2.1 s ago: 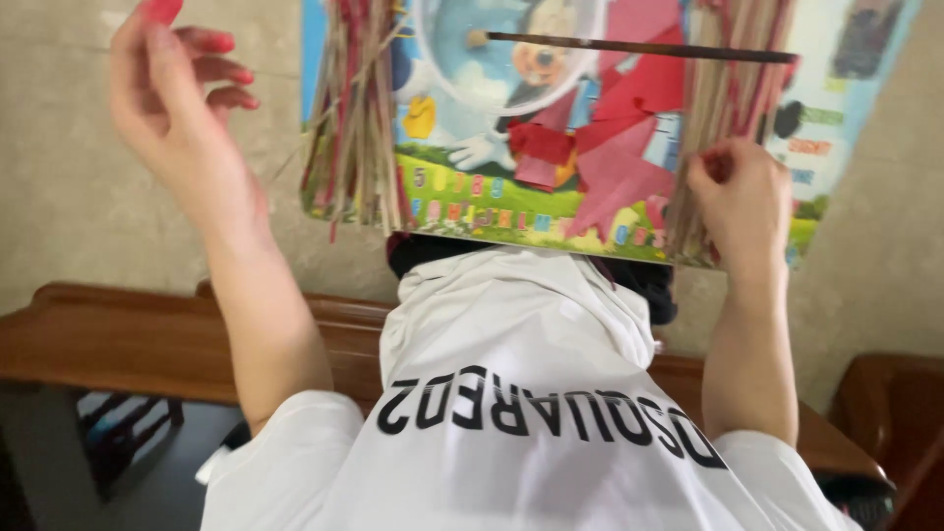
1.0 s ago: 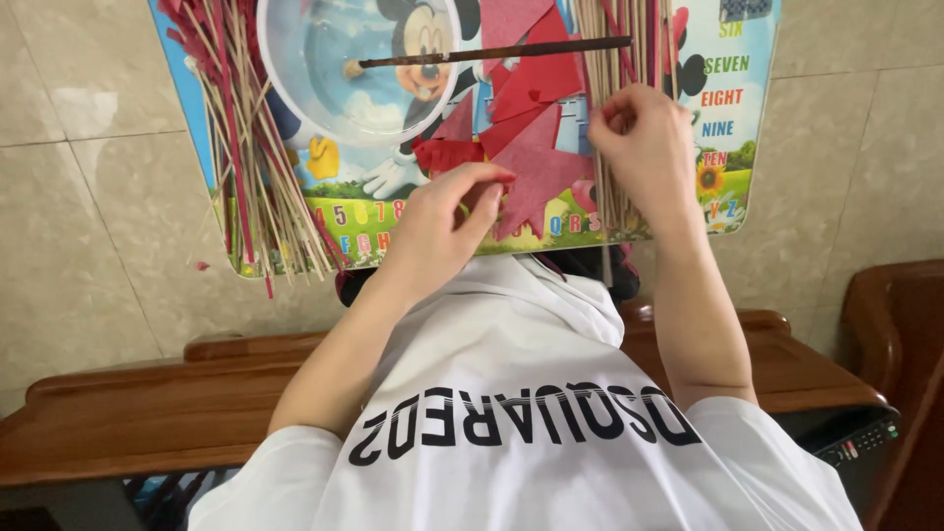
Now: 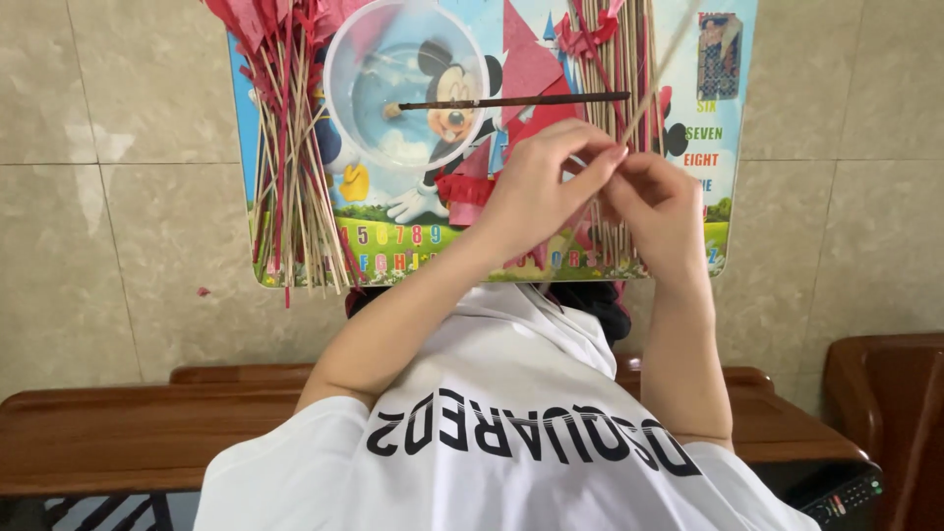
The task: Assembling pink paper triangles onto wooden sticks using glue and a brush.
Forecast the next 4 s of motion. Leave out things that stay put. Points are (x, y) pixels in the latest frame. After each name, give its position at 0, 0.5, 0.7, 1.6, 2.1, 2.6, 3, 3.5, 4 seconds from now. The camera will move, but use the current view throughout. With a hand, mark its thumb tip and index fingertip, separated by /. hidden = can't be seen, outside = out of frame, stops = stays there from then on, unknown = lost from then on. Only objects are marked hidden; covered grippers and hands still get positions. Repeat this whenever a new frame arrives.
dark-handled glue brush: (507, 102) (464, 148) (572, 173) (565, 155) (577, 122) (551, 175) (535, 188) (568, 176) (562, 182)
thin wooden stick: (622, 143) (260, 148) (341, 135) (386, 160) (399, 165) (394, 159) (389, 161) stops
left hand: (613, 158)/(615, 146) (251, 119)/(276, 121) (339, 138)/(346, 136) (404, 151)/(406, 151) (408, 154)/(407, 153) (408, 150)/(402, 145) stops
right hand: (610, 174)/(610, 170) (452, 135)/(454, 123) (563, 166)/(555, 143) (582, 166)/(567, 155) (605, 131)/(595, 122) (569, 173)/(559, 163) (558, 205)/(546, 188) (585, 180)/(571, 169) (579, 188)/(570, 166)

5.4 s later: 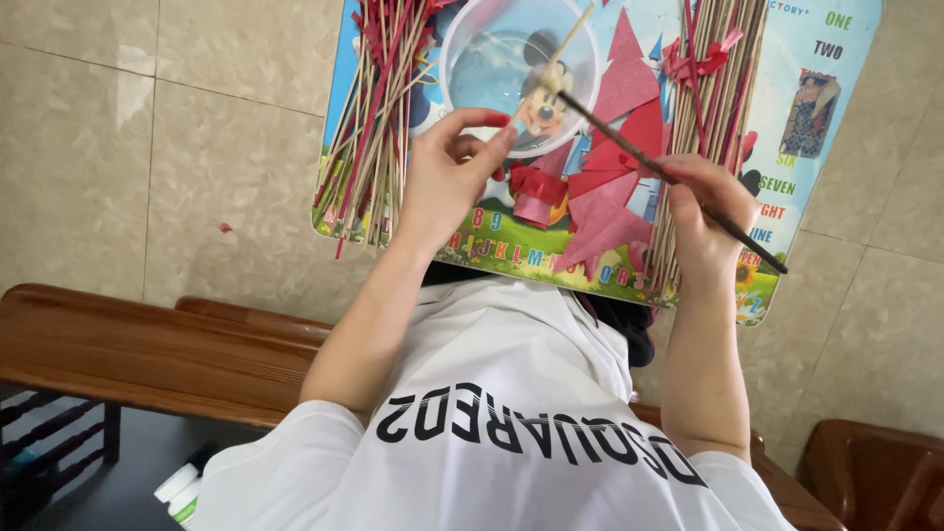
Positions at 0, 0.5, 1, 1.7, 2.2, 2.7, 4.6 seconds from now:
dark-handled glue brush: (665, 176) (698, 133) (703, 132) (694, 130) (708, 134) (724, 114) (612, 30)
thin wooden stick: (499, 139) (505, 141) (503, 137) (502, 137) (501, 136) (503, 134) (768, 174)
left hand: (507, 137)/(508, 127) (511, 145)/(514, 136) (507, 141)/(513, 135) (503, 142)/(512, 140) (504, 140)/(512, 138) (500, 137)/(512, 135) (768, 26)/(748, 45)
right hand: (678, 183)/(676, 164) (723, 157)/(716, 134) (706, 155)/(709, 135) (705, 153)/(703, 133) (728, 150)/(721, 135) (736, 127)/(726, 114) (758, 199)/(728, 199)

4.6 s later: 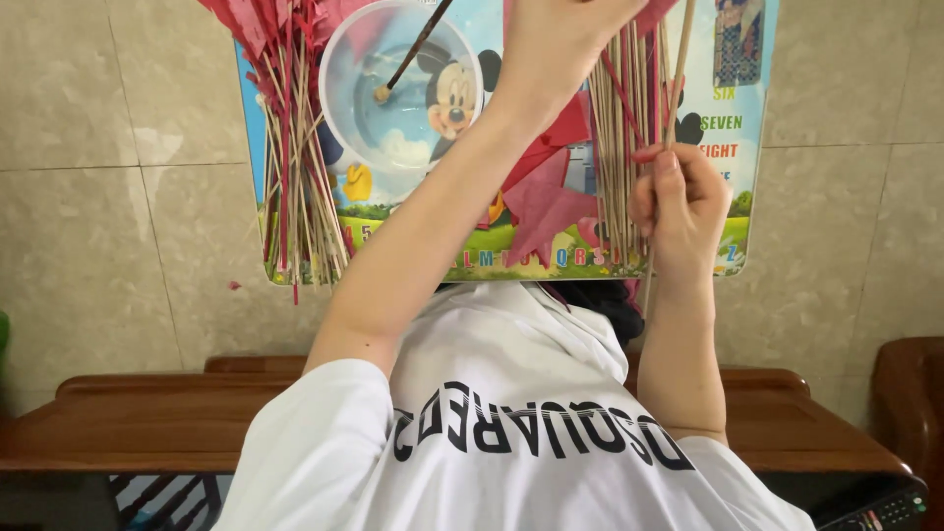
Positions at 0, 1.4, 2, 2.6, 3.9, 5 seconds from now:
thin wooden stick: (671, 125) (653, 131) (645, 131) (649, 134) (639, 130) (649, 130)
pink paper triangle: (653, 12) (673, 25) (677, 26) (678, 30) (671, 42) (672, 50)
left hand: outside outside outside outside/(630, 3) (620, 8)/(626, 18) (598, 42)/(629, 20)
right hand: (666, 154)/(640, 160) (651, 164)/(626, 172) (641, 165)/(619, 172) (646, 163)/(625, 173) (651, 88)/(642, 98) (665, 123)/(661, 148)

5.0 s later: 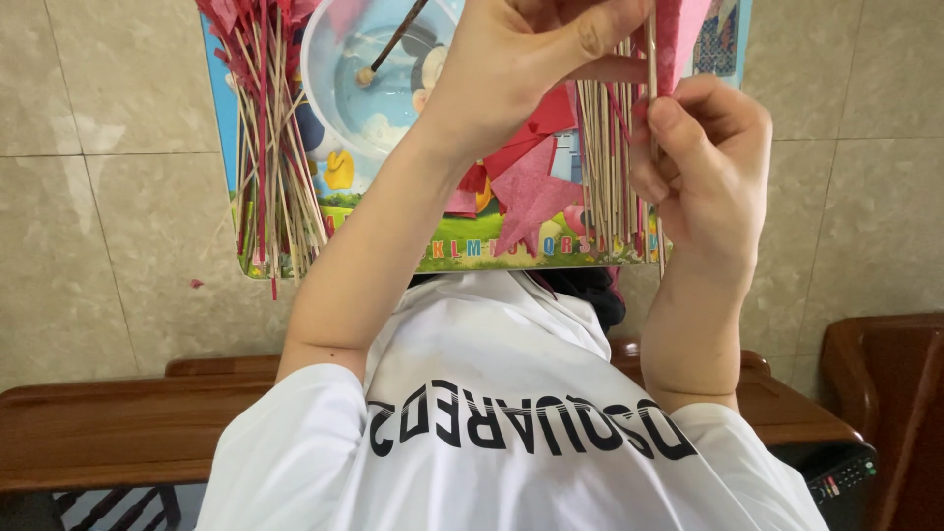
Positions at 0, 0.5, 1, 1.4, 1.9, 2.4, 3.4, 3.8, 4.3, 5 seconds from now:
thin wooden stick: (653, 111) (647, 118) (642, 112) (662, 98) (647, 98) (646, 96) (662, 91) (657, 94) (656, 86) (663, 91)
pink paper triangle: (680, 27) (672, 33) (718, 32) (722, 30) (702, 36) (693, 35) (742, 30) (693, 32) (667, 27) (648, 24)
left hand: (609, 15)/outside (614, 36)/(636, 22) (631, 19)/(640, 11) (635, 37)/(654, 12) (626, 8)/(637, 24) (629, 16)/(637, 3) (635, 47)/(644, 22) (635, 59)/(642, 34) (629, 51)/(631, 25) (624, 36)/(622, 30)
right hand: (667, 104)/(661, 130) (662, 119)/(644, 135) (629, 109)/(641, 76) (664, 86)/(672, 80) (650, 92)/(664, 105) (644, 77)/(664, 105) (664, 69)/(675, 65) (650, 75)/(669, 61) (655, 73)/(653, 62) (642, 63)/(656, 50)

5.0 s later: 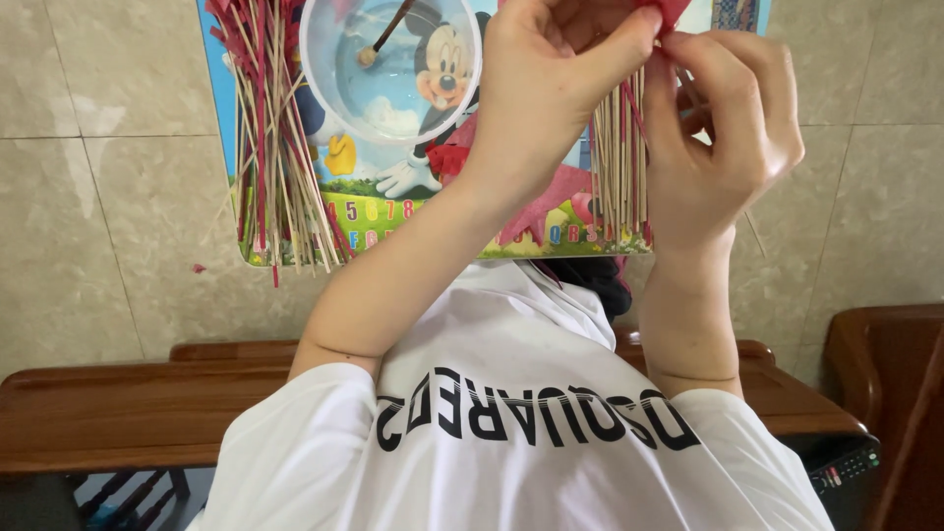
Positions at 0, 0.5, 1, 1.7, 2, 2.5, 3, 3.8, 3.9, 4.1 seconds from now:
thin wooden stick: (683, 81) (678, 80) (665, 80) (656, 84) (650, 85) (645, 86) (657, 70) (654, 70) stops
pink paper triangle: (670, 9) (677, 11) (681, 15) (682, 19) (677, 20) (671, 24) (697, 21) (705, 21) stops
left hand: (643, 21)/(642, 14) (645, 28)/(646, 17) (624, 5)/(646, 17) outside/(595, 40) outside/(578, 37) outside (630, 41)/(638, 18) (621, 14)/(638, 4) (618, 12)/(632, 4) (615, 10)/(627, 7)
right hand: (661, 51)/(678, 37) (663, 53)/(676, 60) (667, 68)/(672, 66) (659, 83)/(662, 96) (655, 89)/(659, 91) (646, 88)/(662, 48) (660, 51)/(664, 36) (658, 59)/(656, 42) (653, 56)/(653, 37) (647, 62)/(652, 38)

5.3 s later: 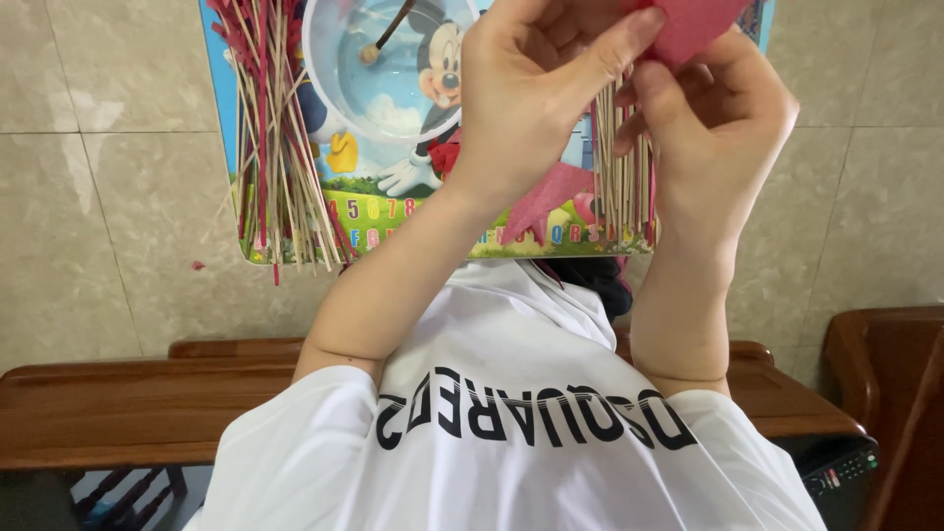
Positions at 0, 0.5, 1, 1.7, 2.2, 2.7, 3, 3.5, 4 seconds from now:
thin wooden stick: (646, 71) (643, 72) (649, 76) (622, 120) (632, 91) (602, 111) (569, 131) (578, 142) (579, 153)
pink paper triangle: (696, 22) (679, 22) (680, 19) (687, 34) (575, 21) (576, 17) (580, 21) (607, 22) (611, 27)
left hand: (636, 30)/(628, 7) (620, 13)/(618, 3) (633, 42)/(638, 22) (597, 74)/(625, 21) (570, 92)/(590, 44) (592, 49)/(602, 32) (597, 54)/(602, 46) (621, 53)/(625, 56) (621, 66)/(625, 72)
right hand: (651, 64)/(656, 40) (646, 66)/(651, 56) (656, 68)/(662, 57) (660, 87)/(617, 89) (640, 68)/(615, 95) (630, 77)/(611, 89) (644, 104)/outside (627, 127)/outside (705, 21)/outside

